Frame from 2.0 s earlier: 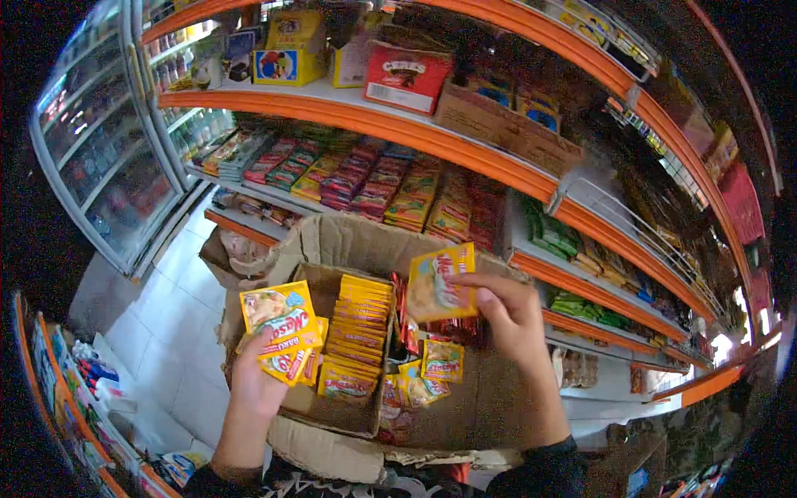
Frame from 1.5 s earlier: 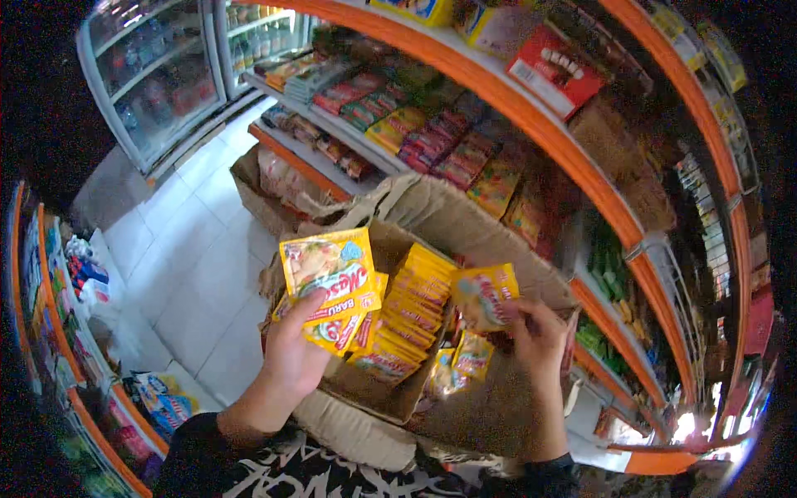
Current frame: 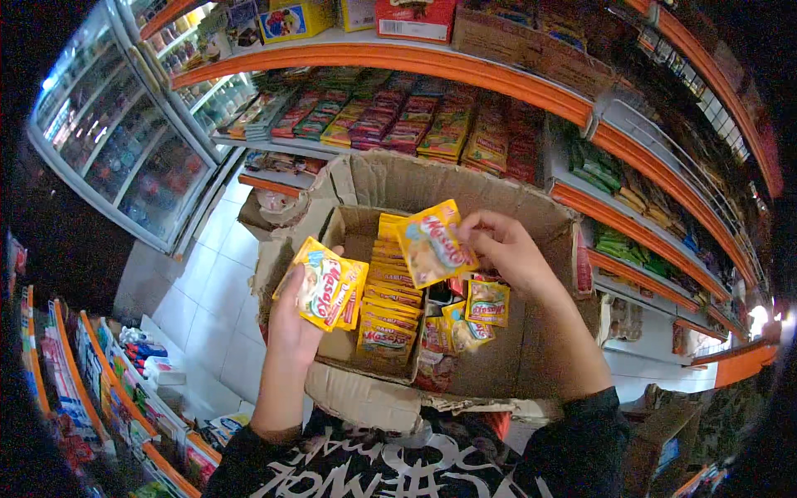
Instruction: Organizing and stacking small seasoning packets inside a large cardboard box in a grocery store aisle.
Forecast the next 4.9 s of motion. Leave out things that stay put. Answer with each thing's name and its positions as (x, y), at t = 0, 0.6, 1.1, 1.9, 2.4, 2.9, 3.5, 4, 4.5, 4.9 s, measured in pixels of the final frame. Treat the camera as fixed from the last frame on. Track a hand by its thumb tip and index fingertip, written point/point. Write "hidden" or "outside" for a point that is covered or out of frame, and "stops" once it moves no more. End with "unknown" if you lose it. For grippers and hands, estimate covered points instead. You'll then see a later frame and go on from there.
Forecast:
yellow Masako seasoning packet: (436, 244) (406, 287) (374, 357) stops
yellow Masako seasoning packet: (321, 286) (302, 279) (305, 291) (357, 301) (482, 183) (428, 266) (478, 256) (461, 216) (417, 258) (423, 242)
yellow Masako seasoning packet: (349, 296) (330, 285) (334, 296) (325, 295) (319, 295) (314, 273) (312, 274) (301, 275) stops
left hand: (301, 266)/(326, 247) (272, 265)/(295, 242) (275, 275)/(300, 250) (339, 308)/(340, 266) (295, 283)/(308, 256) (286, 264)/(303, 245) (287, 275)/(295, 260) (277, 276)/(287, 261) stops
right hand: (467, 241)/(460, 238) (435, 287)/(427, 278) (389, 356)/(363, 330) (362, 315)/(361, 298) (487, 202)/(478, 190) (426, 263)/(420, 253) (492, 249)/(490, 242) (484, 220)/(485, 206) (447, 242)/(440, 232) (445, 246)/(428, 216)

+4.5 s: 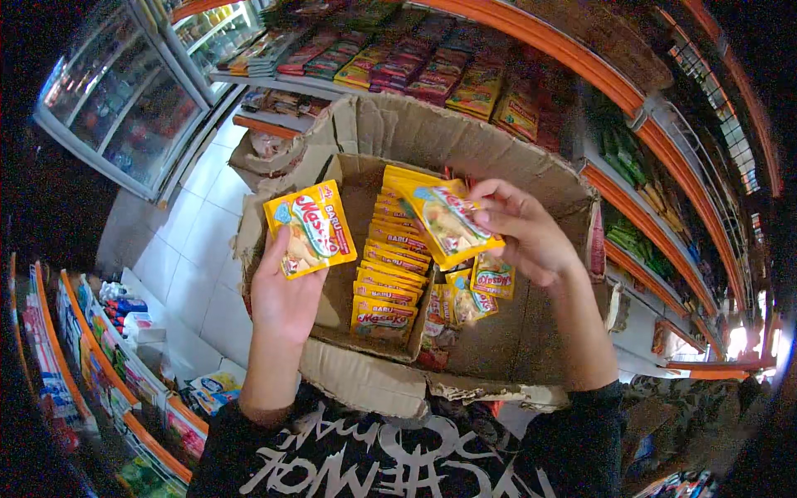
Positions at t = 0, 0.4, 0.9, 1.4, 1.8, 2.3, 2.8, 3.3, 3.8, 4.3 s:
yellow Masako seasoning packet: (453, 222) (464, 204) (365, 321) (376, 327) (376, 327) (376, 327) (376, 327) (376, 327) hidden hidden
yellow Masako seasoning packet: (310, 229) (311, 228) (309, 229) (355, 247) (373, 329) (428, 216) (398, 251) (417, 249) (372, 317) (359, 308)
left hand: (278, 226)/(293, 207) (275, 230)/(294, 208) (282, 238)/(290, 212) (341, 262)/(333, 238) (368, 310)/(372, 312) (289, 243)/(285, 209) (263, 235)/(282, 213) (264, 232)/(287, 214) (356, 286)/(357, 278) (336, 321)/(320, 308)
right hand: (483, 207)/(475, 194) (483, 212)/(465, 175) (395, 340)/(376, 327) (427, 248)/(423, 236) (400, 301)/(397, 237) (453, 229)/(452, 219) (421, 264)/(424, 241) (447, 276)/(436, 249) (386, 338)/(372, 327) (383, 327)/(383, 326)

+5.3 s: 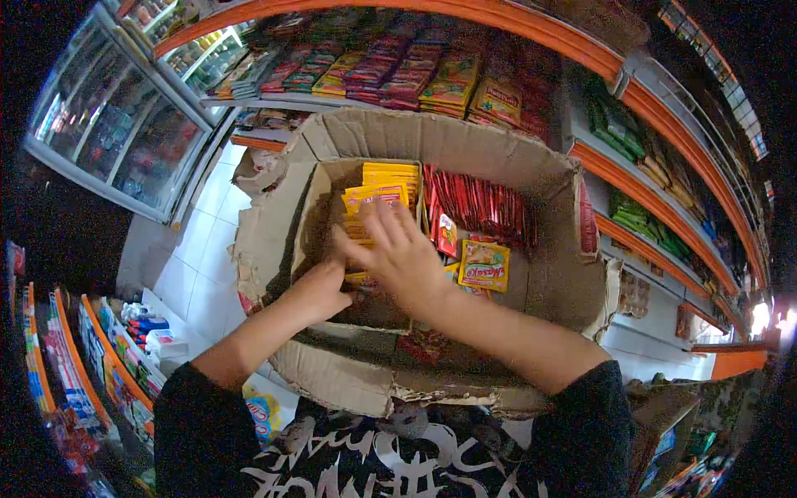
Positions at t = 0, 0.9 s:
left hand: (356, 299)/(349, 239) (362, 177)/(352, 187)
right hand: (372, 262)/(341, 229) (386, 286)/(360, 242)

